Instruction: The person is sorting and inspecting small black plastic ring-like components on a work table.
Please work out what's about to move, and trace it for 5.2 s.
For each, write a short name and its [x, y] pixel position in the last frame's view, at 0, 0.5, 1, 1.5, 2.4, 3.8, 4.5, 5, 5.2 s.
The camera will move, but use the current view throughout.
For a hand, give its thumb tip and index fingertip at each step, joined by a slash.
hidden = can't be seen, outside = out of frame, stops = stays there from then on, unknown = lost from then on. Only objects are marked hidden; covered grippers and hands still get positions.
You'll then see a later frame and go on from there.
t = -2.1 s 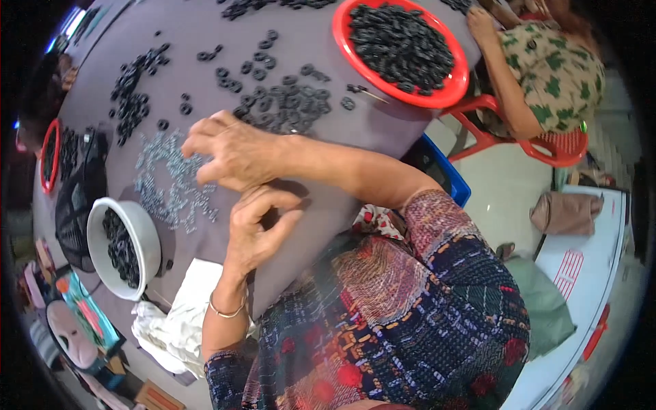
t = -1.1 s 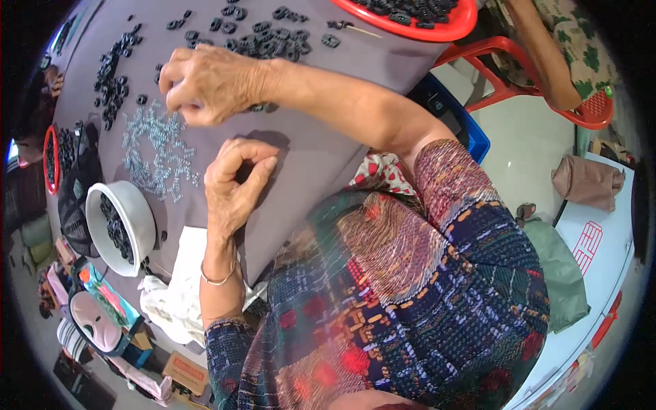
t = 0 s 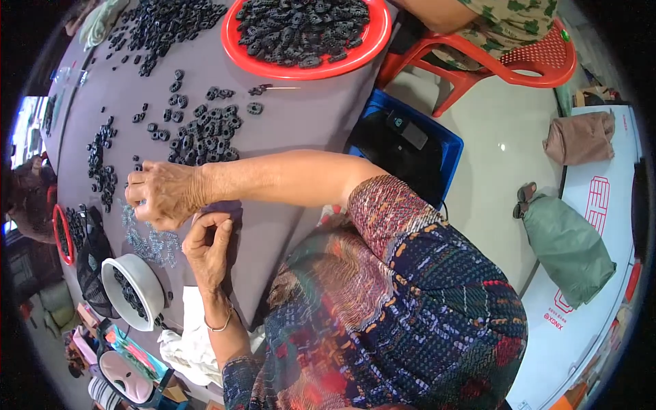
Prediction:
black oval plastic shell: hidden hidden hidden hidden [166, 196] [184, 213] [235, 233] stops
left hand: [227, 222]/[223, 218] [227, 232]/[219, 215] [238, 222]/[232, 213] [243, 213]/[237, 206] [210, 223]/[209, 225] [184, 220]/[191, 206] [228, 238]/[240, 227] stops
right hand: [156, 218]/[153, 209] [159, 202]/[159, 194] [164, 189]/[158, 186] [174, 149]/[169, 149] [181, 194]/[145, 197] [186, 204]/[173, 208] [208, 173]/[197, 170] [214, 176]/[202, 176] [217, 174]/[200, 176]

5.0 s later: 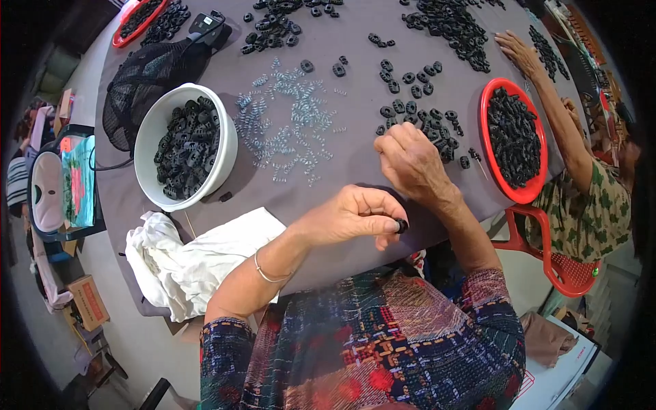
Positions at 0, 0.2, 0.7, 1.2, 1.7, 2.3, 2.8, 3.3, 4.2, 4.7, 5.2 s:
black oval plastic shell: [401, 225] [402, 226] [398, 220] [386, 181] [387, 183] [390, 225] [395, 232] [397, 229] [399, 227] [399, 220] [395, 206]
small black plastic plunger: [343, 59] [343, 59] [343, 59] [343, 59] [343, 59] [343, 59] [343, 59] [343, 59] hidden hidden [370, 108]
black oval plastic shell: hidden hidden [404, 161] [382, 155] stops
left hand: [394, 226]/[400, 224] [394, 227]/[401, 225] [390, 217]/[399, 217] [379, 184]/[388, 175] [378, 186]/[386, 177] [384, 226]/[391, 224] [390, 233]/[396, 232] [391, 230]/[396, 229] [394, 227]/[400, 227] [394, 219]/[399, 219] [387, 206]/[395, 203]
right hand: [386, 157]/[382, 147] [388, 157]/[378, 144] [389, 154]/[380, 146] [408, 183]/[410, 174] [401, 185]/[399, 175] [417, 172]/[413, 161] [387, 129]/[386, 123] [372, 83]/[371, 79] [346, 57]/[345, 56] [347, 62]/[347, 59] [374, 104]/[369, 101]

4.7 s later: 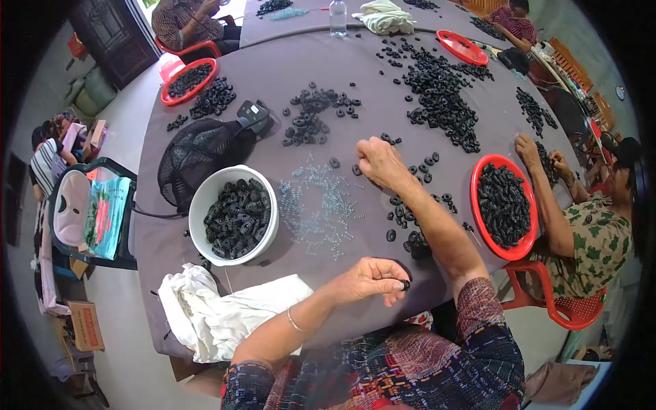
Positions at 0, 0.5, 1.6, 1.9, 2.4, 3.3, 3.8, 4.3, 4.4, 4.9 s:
black oval plastic shell: [405, 285] [402, 274] [389, 252] stops
small black plastic plunger: hidden [382, 199] [404, 241] [405, 249] [401, 249] [398, 249] stops
left hand: [400, 284]/[405, 284] [395, 274]/[402, 272] [381, 252]/[391, 248] [383, 255]/[391, 247] [386, 256]/[391, 248] [386, 256]/[390, 249] [388, 256]/[390, 252] stops
right hand: [364, 157]/[363, 154] [385, 195]/[381, 192] [407, 241]/[404, 232] [409, 247]/[407, 241] [406, 248]/[403, 242] [402, 250]/[401, 243] [401, 253]/[400, 248] [402, 254]/[401, 251] stops

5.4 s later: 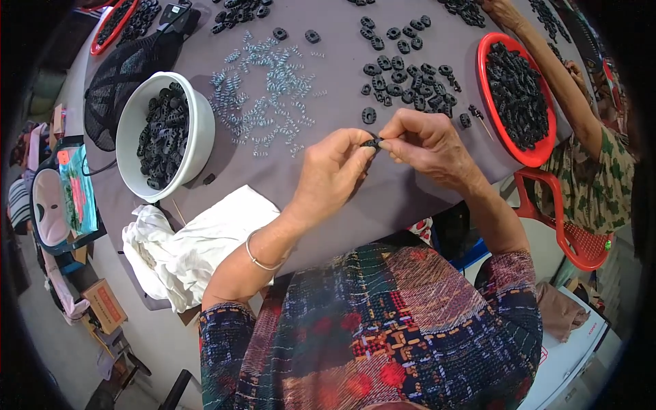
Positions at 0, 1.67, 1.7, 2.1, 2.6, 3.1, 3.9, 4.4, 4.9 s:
black oval plastic shell: [369, 145] [367, 135] [366, 135] [359, 124] [356, 123] [350, 125] [357, 133] stops
left hand: [370, 150]/[370, 147] [355, 131]/[367, 130] [355, 131]/[367, 130] [348, 123]/[362, 123] [345, 122]/[357, 127] [334, 116]/[352, 120] [345, 128]/[359, 133] [334, 122]/[358, 125] [346, 128]/[360, 129]
right hand: [386, 144]/[386, 143] [364, 149]/[364, 116] [364, 149]/[363, 117] [357, 145]/[361, 106] [354, 140]/[365, 126] [353, 134]/[362, 117] [348, 150]/[364, 124] [348, 148]/[369, 113] [354, 140]/[362, 115]

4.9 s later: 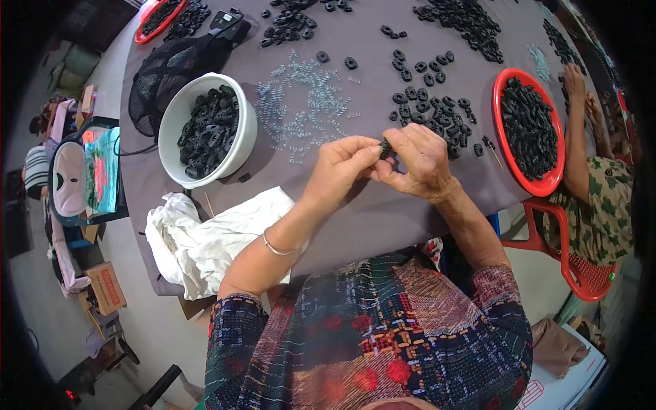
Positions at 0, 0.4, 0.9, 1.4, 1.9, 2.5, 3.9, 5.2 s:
black oval plastic shell: [384, 150] [394, 148] [396, 146] [401, 139] [297, 167] hidden hidden hidden
left hand: [375, 148]/[387, 151] [381, 150]/[389, 151] [383, 140]/[395, 147] [385, 137]/[397, 143] [399, 155]/[399, 148] [392, 145]/[401, 149] [397, 185]/[397, 172] [391, 171]/[384, 149]
right hand: [381, 160]/[390, 139] [387, 158]/[393, 139] [401, 143]/[397, 134] [408, 135]/[404, 131] [308, 160]/[304, 151] [263, 331]/[239, 336] [431, 129]/[430, 123] [399, 165]/[404, 143]

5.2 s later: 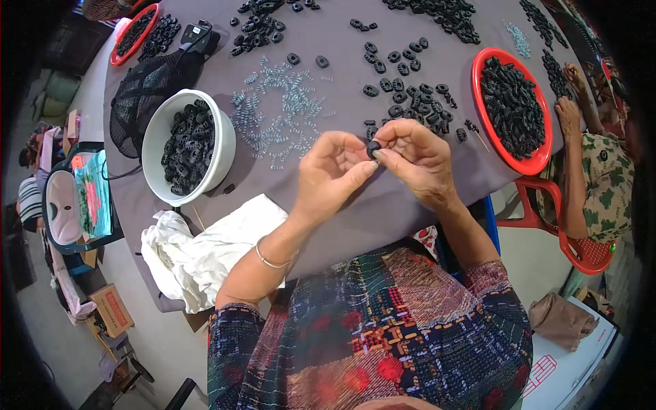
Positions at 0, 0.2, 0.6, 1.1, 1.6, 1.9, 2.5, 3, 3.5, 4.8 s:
black oval plastic shell: [373, 149] [370, 157] [368, 158] [375, 164] [369, 156] [373, 159] [357, 171] [348, 167] [348, 167] hidden
small metal spring: [329, 114] [329, 114] [329, 114] [329, 114] [329, 114] [329, 114] [329, 114] [327, 115] [371, 109] [378, 164]
left hand: [370, 166]/[360, 144] [368, 164]/[361, 149] [351, 148]/[361, 148] [357, 153]/[370, 157] [351, 143]/[366, 154] [354, 146]/[368, 156] [394, 227]/[377, 214] [397, 225]/[383, 217] [390, 208]/[382, 202] [345, 171]/[341, 156]
right hand: [378, 159]/[380, 136] [379, 165]/[377, 142] [372, 169]/[374, 146] [388, 167]/[383, 130] [382, 164]/[377, 138] [376, 171]/[375, 143] [368, 179]/[355, 158] [341, 119]/[336, 109] [381, 113]/[383, 106] [388, 166]/[389, 162]

